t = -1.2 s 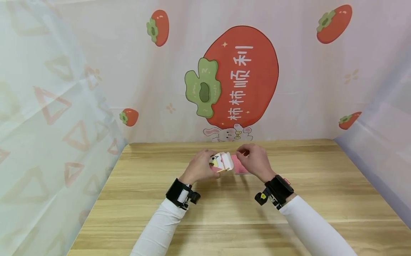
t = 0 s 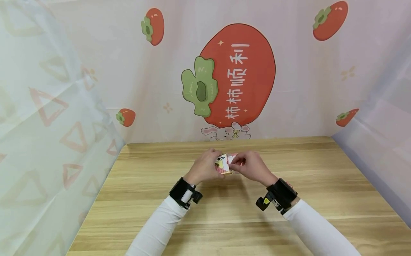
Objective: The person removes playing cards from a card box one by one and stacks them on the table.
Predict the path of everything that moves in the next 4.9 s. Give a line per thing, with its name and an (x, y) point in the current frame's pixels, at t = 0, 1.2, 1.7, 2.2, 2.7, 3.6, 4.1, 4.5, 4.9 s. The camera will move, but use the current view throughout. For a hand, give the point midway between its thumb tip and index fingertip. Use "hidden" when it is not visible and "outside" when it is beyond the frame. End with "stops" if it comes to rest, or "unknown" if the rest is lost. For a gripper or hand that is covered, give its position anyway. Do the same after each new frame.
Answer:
pink-backed playing card: (230, 163) (230, 165) (231, 164) (232, 162) (232, 163) (231, 165) (232, 165) (236, 164) (241, 151)
right hand: (228, 168) (227, 168) (231, 164) (237, 163) (236, 159) (227, 172) (230, 172) (235, 170) (241, 158)

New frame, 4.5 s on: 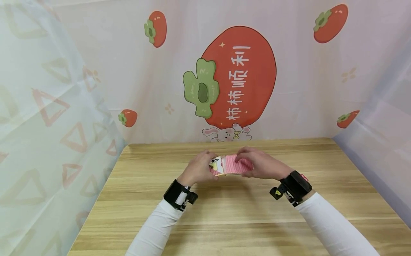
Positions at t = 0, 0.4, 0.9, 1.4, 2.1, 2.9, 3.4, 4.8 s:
pink-backed playing card: (237, 165) (242, 152) (245, 150) (241, 154) (239, 157) (236, 159) (236, 159) (236, 162)
right hand: (236, 171) (242, 159) (242, 158) (238, 161) (236, 163) (234, 166) (234, 167) (237, 164)

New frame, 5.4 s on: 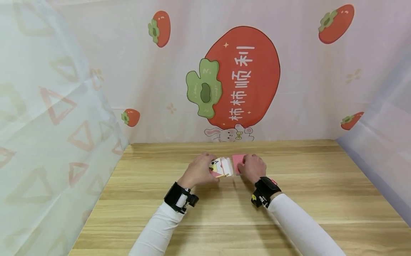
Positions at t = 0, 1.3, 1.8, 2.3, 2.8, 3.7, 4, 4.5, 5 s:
right hand: (239, 165) (226, 168) (226, 169) (227, 170) (228, 170) (233, 165) (237, 166) stops

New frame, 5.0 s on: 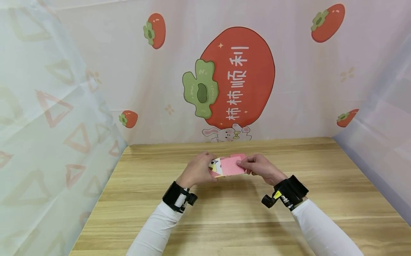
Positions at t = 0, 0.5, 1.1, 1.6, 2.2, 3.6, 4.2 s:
pink-backed playing card: (232, 166) (233, 168) (234, 171) (235, 170) (243, 154) (237, 157) (235, 158)
right hand: (236, 166) (233, 162) (228, 178) (234, 177) (242, 160) (235, 164) (234, 165)

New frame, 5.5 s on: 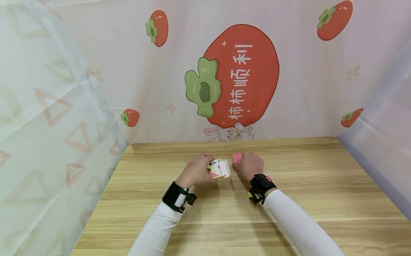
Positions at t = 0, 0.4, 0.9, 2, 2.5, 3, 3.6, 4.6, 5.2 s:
left hand: (212, 173) (212, 173) (213, 173) (218, 172) (220, 173) (222, 173) (220, 172) (220, 170) (217, 171)
right hand: (236, 165) (237, 164) (241, 164) (225, 166) (226, 170) (228, 169) (227, 170) (231, 164) (233, 161)

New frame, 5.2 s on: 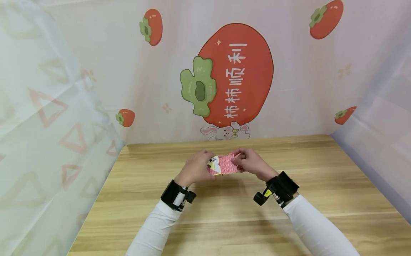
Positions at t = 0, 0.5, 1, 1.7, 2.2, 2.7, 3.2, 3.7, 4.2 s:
pink-backed playing card: (228, 165) (229, 166) (229, 168) (228, 168) (228, 168) (228, 168) (231, 165) (241, 152) (241, 153)
right hand: (229, 160) (233, 160) (227, 171) (225, 175) (226, 174) (226, 174) (232, 171) (241, 158) (237, 157)

